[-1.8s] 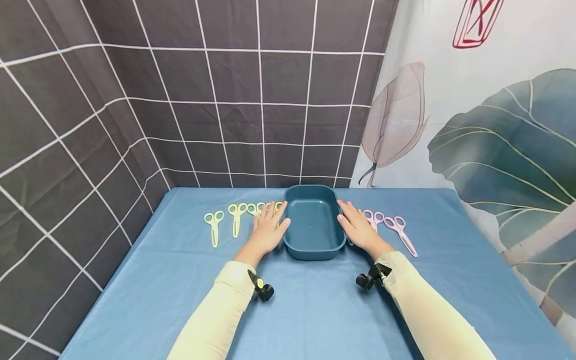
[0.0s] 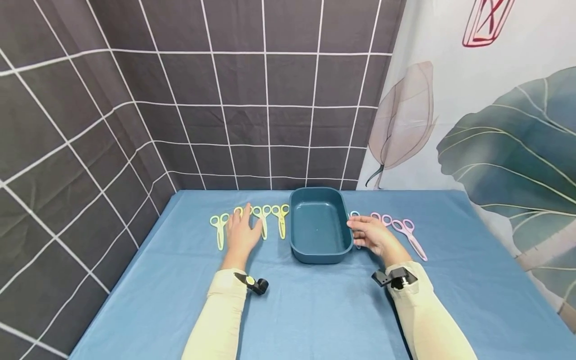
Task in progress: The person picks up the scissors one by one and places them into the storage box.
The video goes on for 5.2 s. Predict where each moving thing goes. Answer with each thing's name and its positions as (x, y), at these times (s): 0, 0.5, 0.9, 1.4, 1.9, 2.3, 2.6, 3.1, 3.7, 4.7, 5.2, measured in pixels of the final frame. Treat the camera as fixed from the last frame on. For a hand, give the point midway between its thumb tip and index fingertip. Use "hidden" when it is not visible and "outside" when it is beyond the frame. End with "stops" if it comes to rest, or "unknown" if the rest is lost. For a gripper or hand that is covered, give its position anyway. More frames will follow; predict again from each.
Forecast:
pale yellow-green scissors: (239, 211) (239, 211) (246, 217) (242, 214) (258, 213) (269, 206) (294, 204) (320, 211) (327, 217) stops
left hand: (257, 212) (249, 218) (244, 226) (244, 226) (251, 217) (263, 204) (286, 200) (316, 206) (322, 214) (313, 219) (320, 215)

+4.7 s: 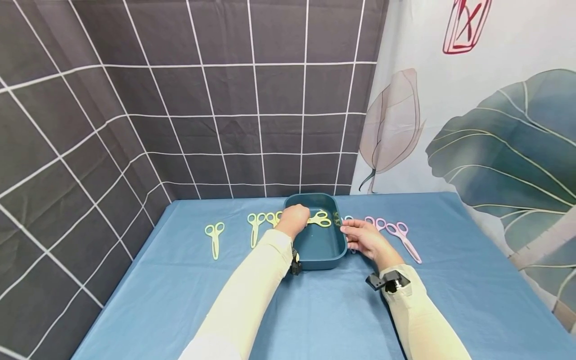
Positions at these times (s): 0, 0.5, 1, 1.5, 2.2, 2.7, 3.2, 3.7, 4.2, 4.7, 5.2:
left hand: (307, 225) (314, 220) (325, 228) (326, 228) (318, 208) (278, 197) (255, 218) (251, 225) (226, 235) (213, 243) (214, 238)

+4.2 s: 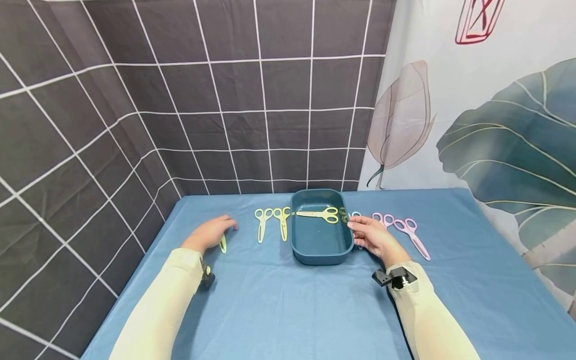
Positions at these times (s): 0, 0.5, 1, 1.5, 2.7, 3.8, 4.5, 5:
pale yellow-green scissors: (222, 238) (223, 238) (226, 230) (257, 209) (323, 222) stops
left hand: (234, 230) (221, 238) (222, 233) (254, 212) (321, 222) stops

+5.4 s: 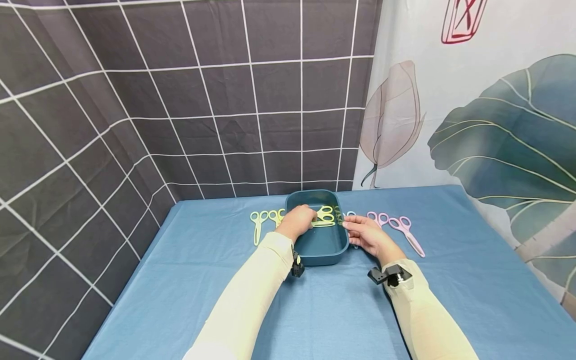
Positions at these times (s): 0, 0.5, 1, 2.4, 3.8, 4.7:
yellow scissors: (277, 218) (277, 218) (277, 218) (279, 219) (292, 199) (323, 234)
left hand: (315, 227) (309, 203) (263, 206) (282, 226) (293, 208) (317, 238)

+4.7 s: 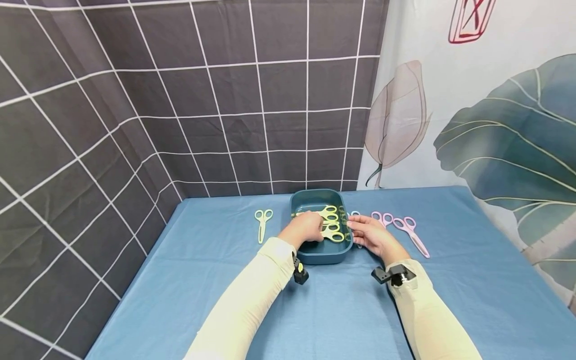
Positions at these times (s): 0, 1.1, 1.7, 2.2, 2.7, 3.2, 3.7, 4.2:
left hand: (321, 237) (319, 235) (317, 232) (317, 226) (277, 198) (264, 211) (271, 229) (262, 233)

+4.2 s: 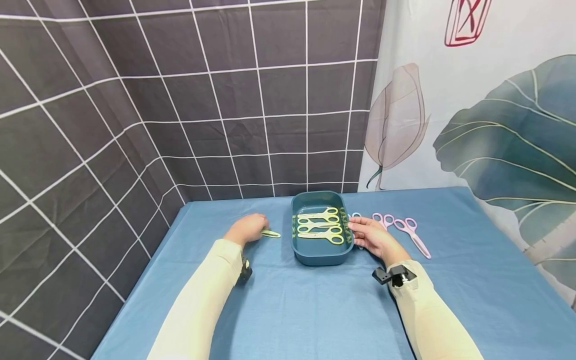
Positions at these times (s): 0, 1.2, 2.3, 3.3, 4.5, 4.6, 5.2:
pale yellow-green scissors: (265, 233) (306, 207) (326, 244) (324, 245) (317, 246) stops
left hand: (264, 234) (305, 212) (324, 247) (327, 249) (294, 219) stops
right hand: (352, 224) (352, 224) (352, 223) (352, 223) (352, 223) (352, 224) (365, 216)

